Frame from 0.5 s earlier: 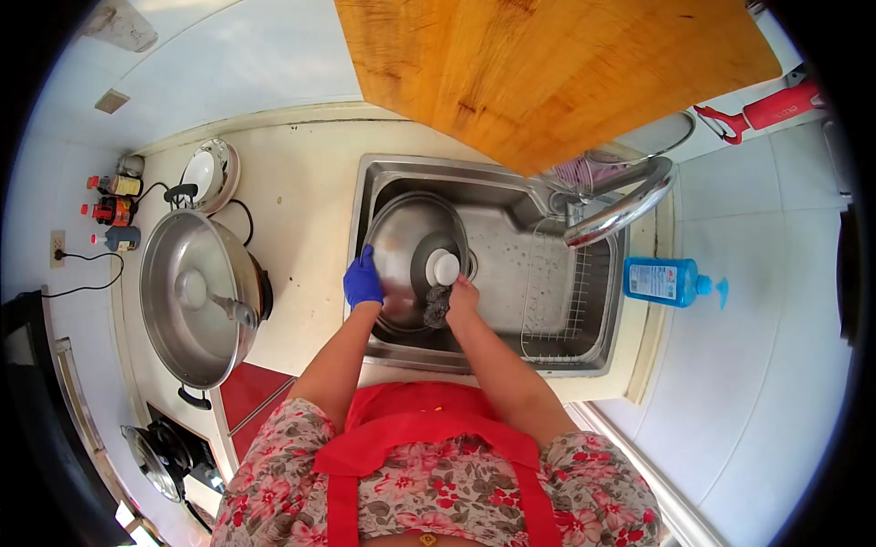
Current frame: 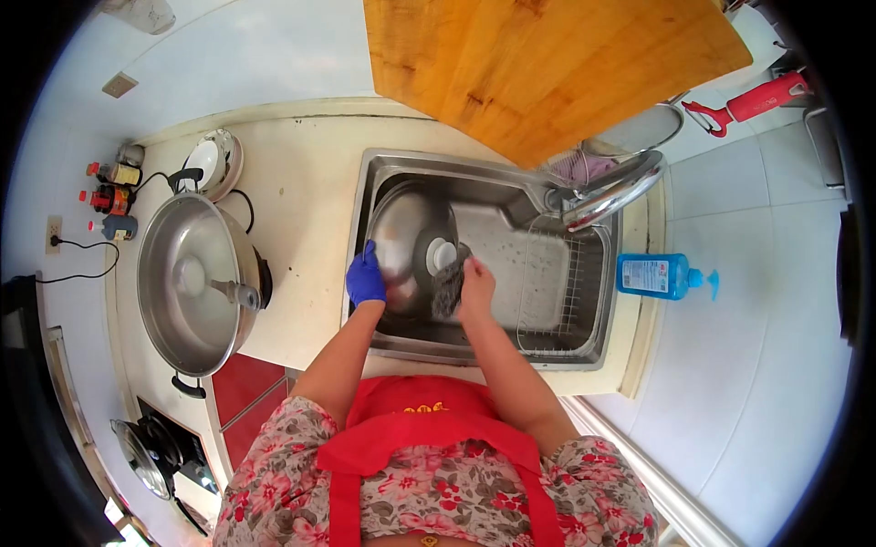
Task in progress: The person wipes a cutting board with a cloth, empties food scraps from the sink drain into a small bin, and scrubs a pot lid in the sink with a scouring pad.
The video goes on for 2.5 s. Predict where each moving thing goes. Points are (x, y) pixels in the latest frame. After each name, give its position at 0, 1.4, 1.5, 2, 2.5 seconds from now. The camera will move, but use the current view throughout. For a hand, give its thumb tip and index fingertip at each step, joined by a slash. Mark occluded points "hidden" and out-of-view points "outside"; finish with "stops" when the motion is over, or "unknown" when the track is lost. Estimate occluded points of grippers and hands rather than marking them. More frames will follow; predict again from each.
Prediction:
dark steel wool scouring pad: (448, 287) (447, 246) (447, 247) (443, 270) (464, 305)
left hand: (371, 257)/(367, 240) (412, 257)/(390, 273) (410, 256)/(389, 272) (400, 257)/(374, 272) (405, 254)/(371, 267)
right hand: (465, 259)/(464, 257) (446, 263)/(449, 259) (448, 264)/(450, 260) (446, 283)/(446, 276) (469, 282)/(471, 277)

